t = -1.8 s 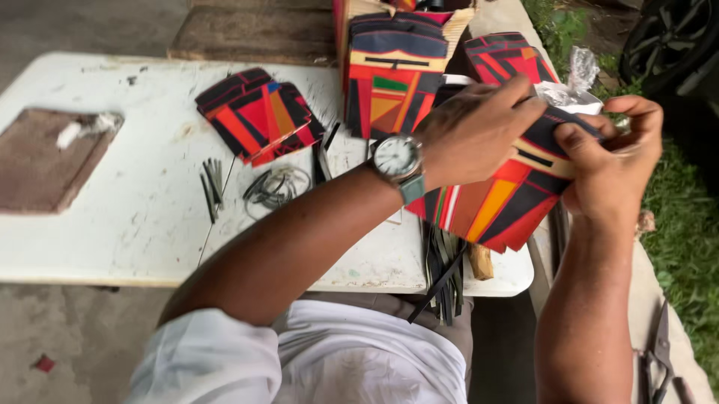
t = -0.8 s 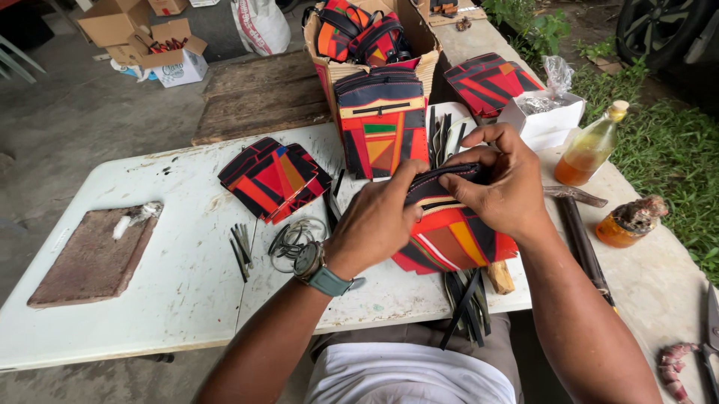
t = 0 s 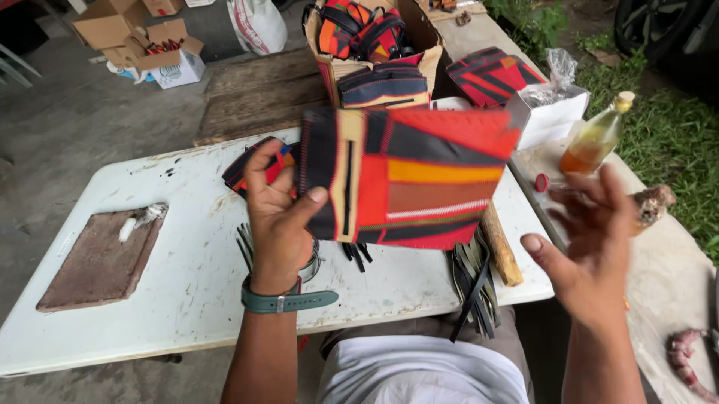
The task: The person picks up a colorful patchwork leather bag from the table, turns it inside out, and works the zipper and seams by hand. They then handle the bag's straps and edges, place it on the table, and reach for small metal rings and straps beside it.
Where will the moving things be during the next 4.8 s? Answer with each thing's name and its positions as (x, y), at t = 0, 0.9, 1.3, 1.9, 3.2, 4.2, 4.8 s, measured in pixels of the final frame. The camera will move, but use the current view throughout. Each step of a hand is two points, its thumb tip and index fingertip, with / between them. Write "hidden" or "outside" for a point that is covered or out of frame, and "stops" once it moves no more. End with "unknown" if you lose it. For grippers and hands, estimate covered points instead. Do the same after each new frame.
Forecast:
red and black patchwork leather bag: (404, 177) (393, 272) (291, 334) (250, 393) (397, 344) (416, 272) (422, 239)
left hand: (320, 193)/(278, 144) (285, 271)/(320, 261) (177, 343)/(203, 319) (147, 347)/(150, 328) (394, 289)/(403, 268) (345, 189)/(354, 192) (326, 222)/(333, 224)
right hand: (523, 247)/(592, 181) (447, 298)/(442, 270) (404, 349)/(388, 315) (429, 318)/(428, 309) (416, 282)/(412, 271) (491, 283)/(461, 219) (487, 272)/(496, 247)

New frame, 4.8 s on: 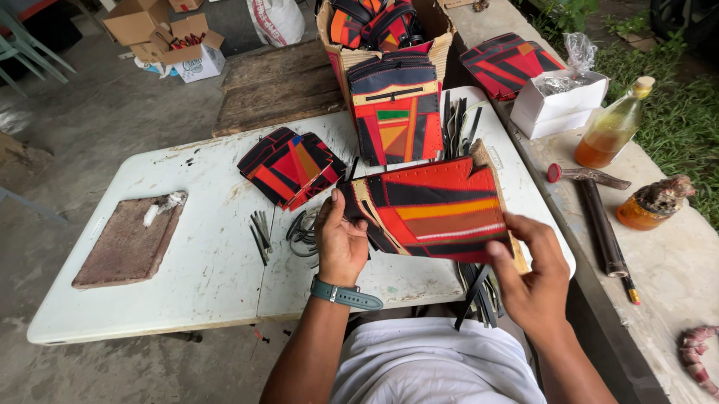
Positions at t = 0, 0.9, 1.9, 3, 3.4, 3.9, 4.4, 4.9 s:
red and black patchwork leather bag: (429, 210) (414, 216) (397, 225) (409, 257) (414, 273) (420, 240) (448, 270) (471, 275)
left hand: (332, 194)/(339, 196) (323, 197)/(342, 198) (305, 203)/(331, 202) (350, 182)/(361, 200) (400, 178)/(412, 200) (347, 176)/(386, 177) (368, 214)/(402, 200) (476, 261)/(433, 191)
right hand: (496, 243)/(507, 217) (536, 237)/(543, 206) (485, 247)/(494, 210) (467, 226)/(431, 226) (467, 227)/(442, 216) (475, 242)/(475, 225) (453, 258)/(428, 240) (461, 231)/(443, 205)

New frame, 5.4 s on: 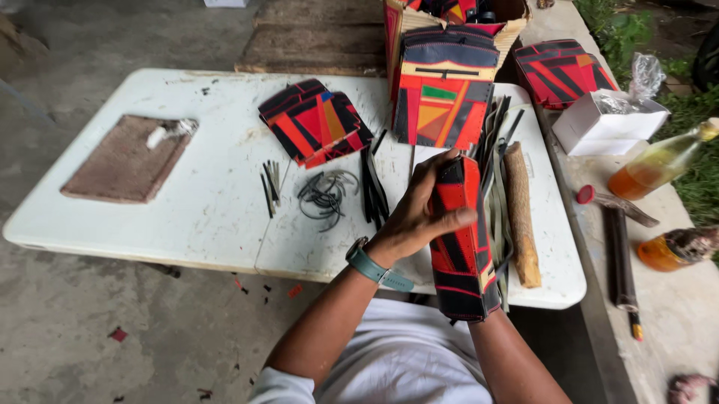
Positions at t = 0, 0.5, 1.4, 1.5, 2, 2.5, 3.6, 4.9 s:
red and black patchwork leather bag: (462, 241) (435, 229) (448, 212) (455, 226) (446, 241) (445, 235) (445, 238) (439, 240)
left hand: (475, 218)/(452, 153) (428, 204)/(423, 167) (471, 235)/(465, 131) (474, 245)/(466, 145) (461, 233)/(460, 164) (455, 195)/(461, 160) (456, 181)/(459, 176) (449, 173)/(445, 179)
right hand: (453, 223)/(446, 196) (422, 288)/(423, 258) (443, 247)/(476, 177) (452, 260)/(498, 181) (443, 256)/(474, 195) (459, 252)/(472, 198) (475, 226)/(488, 192) (475, 247)/(474, 233)

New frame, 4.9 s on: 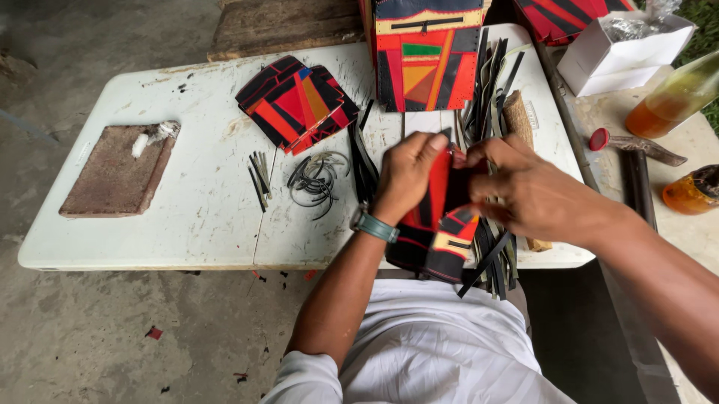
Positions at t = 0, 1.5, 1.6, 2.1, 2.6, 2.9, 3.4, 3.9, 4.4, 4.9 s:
red and black patchwork leather bag: (438, 211) (457, 229) (469, 232) (463, 241) (453, 243) (444, 246) (434, 248) (417, 198) (433, 195) (429, 233)
left hand: (441, 138)/(439, 143) (456, 211)/(457, 164) (458, 216)/(458, 168) (467, 189)/(482, 169) (444, 173)/(439, 170) (446, 167)/(441, 163) (441, 199)/(429, 181) (391, 150)/(379, 138) (427, 134)/(418, 126) (453, 195)/(465, 165)
right hand: (477, 215)/(473, 200) (475, 224)/(480, 144) (501, 237)/(494, 147) (480, 238)/(495, 196) (468, 211)/(480, 200) (459, 209)/(474, 199) (438, 205)/(476, 198) (510, 215)/(498, 185) (521, 160)/(504, 149) (479, 196)/(473, 197)

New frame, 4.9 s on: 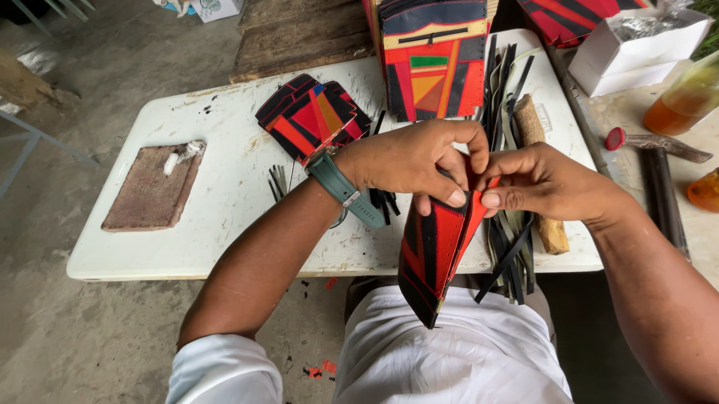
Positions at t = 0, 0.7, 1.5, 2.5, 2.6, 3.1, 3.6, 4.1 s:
red and black patchwork leather bag: (440, 238) (434, 241) (433, 237) (419, 254) (419, 254) (418, 253) (417, 252) (412, 243)
left hand: (461, 200)/(473, 171) (457, 201)/(467, 162) (464, 196)/(469, 158) (442, 215)/(452, 174) (441, 214)/(450, 173) (445, 214)/(447, 172) (440, 205)/(441, 170) (433, 196)/(431, 164)
right hand: (490, 201)/(484, 202) (476, 205)/(467, 204) (477, 201)/(468, 197) (462, 222)/(464, 218) (463, 222)/(462, 217) (461, 220)/(467, 216) (454, 218)/(468, 214) (450, 212)/(446, 180)

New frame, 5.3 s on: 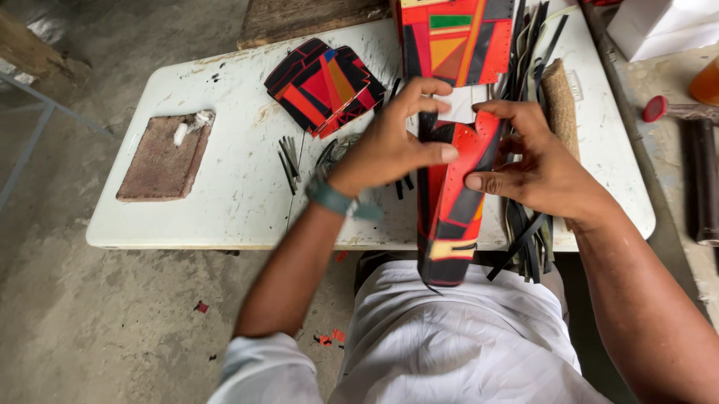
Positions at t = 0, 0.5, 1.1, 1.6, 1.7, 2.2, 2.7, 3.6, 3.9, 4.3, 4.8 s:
red and black patchwork leather bag: (453, 194) (480, 194) (489, 199) (487, 204) (486, 203) (505, 204) (506, 207) (496, 211) (494, 211) (490, 211) (482, 210)
left hand: (453, 154)/(446, 93) (488, 220)/(455, 142) (488, 203)/(475, 144) (490, 201)/(479, 146) (486, 199)/(480, 150) (502, 207)/(492, 153) (516, 256)/(483, 153) (498, 220)/(487, 163) (497, 222)/(489, 164) (488, 218)/(482, 166) (484, 220)/(477, 168)
right hand: (472, 184)/(480, 113) (501, 177)/(520, 122) (513, 194)/(533, 123) (508, 201)/(529, 127) (502, 201)/(525, 127) (529, 207)/(593, 115) (523, 227)/(576, 123) (563, 217)/(534, 143) (526, 200)/(530, 140) (510, 204)/(542, 133) (500, 213)/(534, 139)

